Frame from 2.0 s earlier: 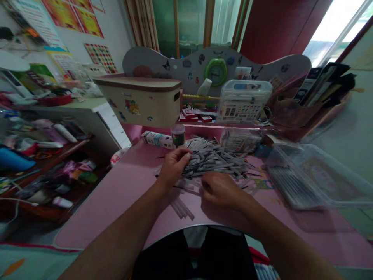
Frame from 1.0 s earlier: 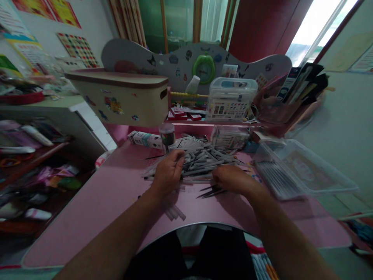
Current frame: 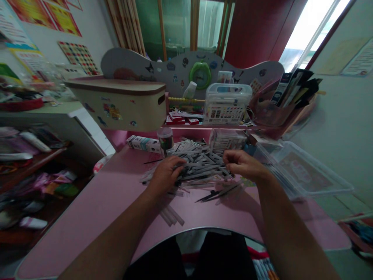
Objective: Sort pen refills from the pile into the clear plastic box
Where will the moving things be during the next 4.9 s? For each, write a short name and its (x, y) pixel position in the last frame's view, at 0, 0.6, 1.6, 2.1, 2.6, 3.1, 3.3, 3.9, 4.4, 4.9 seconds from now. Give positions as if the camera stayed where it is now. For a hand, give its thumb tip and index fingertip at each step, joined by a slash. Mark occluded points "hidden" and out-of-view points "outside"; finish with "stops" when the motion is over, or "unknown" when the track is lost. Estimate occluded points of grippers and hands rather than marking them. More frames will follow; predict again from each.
translucent grey pen barrel: (190, 163) (190, 164) (197, 172) (203, 168) (202, 169) (201, 171) (201, 175) (192, 167) (193, 169) (192, 171)
small black pen grip: hidden hidden hidden (137, 203) (137, 203) (140, 195) (157, 173) (182, 162) (182, 167) (182, 169)
left hand: (183, 167)/(187, 165) (183, 167)/(187, 166) (197, 177)/(201, 177) (157, 166)/(159, 169) (132, 205)/(136, 203) (138, 196)/(138, 196) (158, 177)/(159, 173) (184, 164)/(180, 161) (184, 167)/(182, 166) (183, 170)/(183, 169)
right hand: (228, 169)/(230, 166) (224, 169)/(226, 168) (196, 174)/(196, 172) (200, 161)/(199, 162) (198, 168)/(197, 164) (198, 168)/(195, 166) (197, 170)/(193, 167) (195, 172)/(196, 173) (197, 175)/(196, 176) (198, 176)/(196, 178)

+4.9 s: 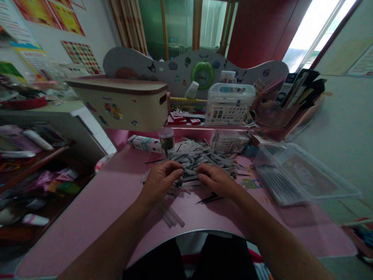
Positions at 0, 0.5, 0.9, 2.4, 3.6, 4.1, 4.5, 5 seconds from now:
translucent grey pen barrel: (194, 172) (195, 174) (197, 188) (197, 166) stops
left hand: (184, 171)/(184, 170) (185, 172)/(183, 159) (193, 172)/(192, 172) (181, 171)/(185, 171) stops
right hand: (199, 177)/(197, 179) (197, 177)/(197, 180) (191, 183)/(193, 184) (210, 156)/(212, 168) (207, 160)/(214, 173) (206, 161)/(211, 170) (207, 162)/(209, 166) (207, 161)/(213, 169)

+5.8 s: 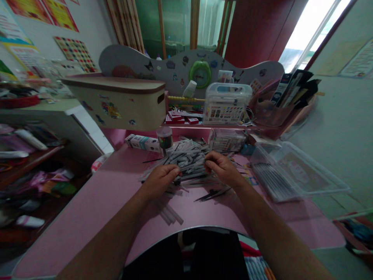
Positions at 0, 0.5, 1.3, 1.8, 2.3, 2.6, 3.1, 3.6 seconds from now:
translucent grey pen barrel: (192, 166) (192, 164) (157, 147) (151, 146) (154, 153) (157, 157) (163, 161) (178, 165)
left hand: (180, 169)/(181, 179) (180, 169)/(184, 169) (162, 155)/(161, 151) (158, 151)/(159, 155) (164, 155)/(161, 157) (166, 156)/(162, 157) (169, 156)/(168, 159) (177, 163)/(174, 163)
right hand: (206, 163)/(206, 165) (205, 162)/(210, 171) (200, 182)/(194, 183) (197, 177)/(192, 178) (179, 186)/(179, 182) (185, 180)/(185, 178) (193, 169)/(190, 170) (192, 170)/(188, 171)

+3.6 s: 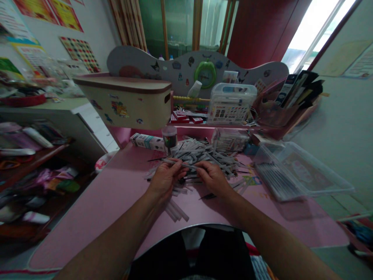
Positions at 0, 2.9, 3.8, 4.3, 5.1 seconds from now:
translucent grey pen barrel: (184, 164) (287, 152) hidden hidden hidden
left hand: (182, 162)/(179, 162) (169, 155)/(169, 152) (162, 152)/(161, 150) (168, 154)/(168, 152) (169, 154)/(172, 157)
right hand: (197, 169)/(193, 170) (288, 127)/(294, 143) (185, 208)/(187, 207) (192, 200)/(192, 200) (193, 188)/(194, 191)

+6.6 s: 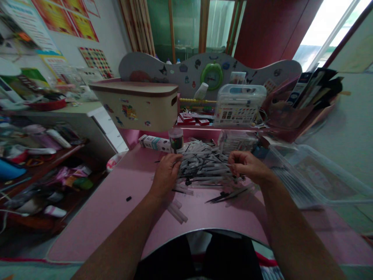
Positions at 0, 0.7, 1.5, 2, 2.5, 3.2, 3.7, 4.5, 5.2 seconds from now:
translucent grey pen barrel: (182, 156) (200, 166) (204, 176) (205, 186) (207, 188) (203, 166) (200, 169) (203, 174) (201, 175)
small black pen grip: (129, 198) (129, 198) (129, 198) (129, 198) (163, 180) (201, 161) hidden hidden hidden
thin pen refill: (226, 163) (211, 165) hidden hidden hidden hidden hidden hidden hidden
left hand: (180, 162)/(185, 158) (194, 173)/(199, 170) (204, 184)/(205, 182) (158, 163)/(160, 160) unknown
right hand: (232, 169)/(234, 167) (214, 166)/(215, 163) (205, 170)/(203, 169) (210, 162)/(210, 167) (209, 164)/(208, 168) (205, 170)/(200, 168) (204, 173)/(197, 171) (206, 177)/(203, 181) (205, 178)/(204, 185)

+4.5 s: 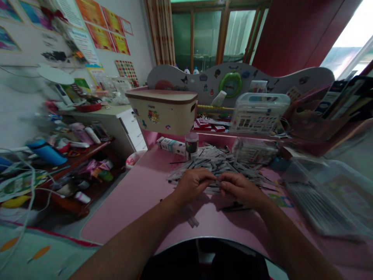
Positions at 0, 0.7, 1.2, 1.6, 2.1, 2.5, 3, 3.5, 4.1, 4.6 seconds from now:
translucent grey pen barrel: (217, 180) (215, 181) (214, 179) (215, 180) (215, 181) (214, 179) (214, 179) (215, 180) (215, 170) (218, 175)
left hand: (212, 181)/(218, 182) (212, 181)/(211, 186) (213, 178)/(210, 184) (214, 183)/(215, 174) (212, 184)/(215, 176) (212, 180)/(209, 186) (212, 179)/(209, 186) (211, 181)/(212, 184) (206, 167)/(205, 167) (210, 177)/(212, 174)
right hand: (220, 184)/(217, 188) (219, 185)/(218, 191) (219, 185)/(217, 188) (220, 184)/(219, 188) (219, 184)/(216, 186) (219, 185)/(216, 187) (219, 185)/(215, 186) (219, 184)/(216, 185) (226, 176)/(222, 174) (224, 179)/(224, 176)

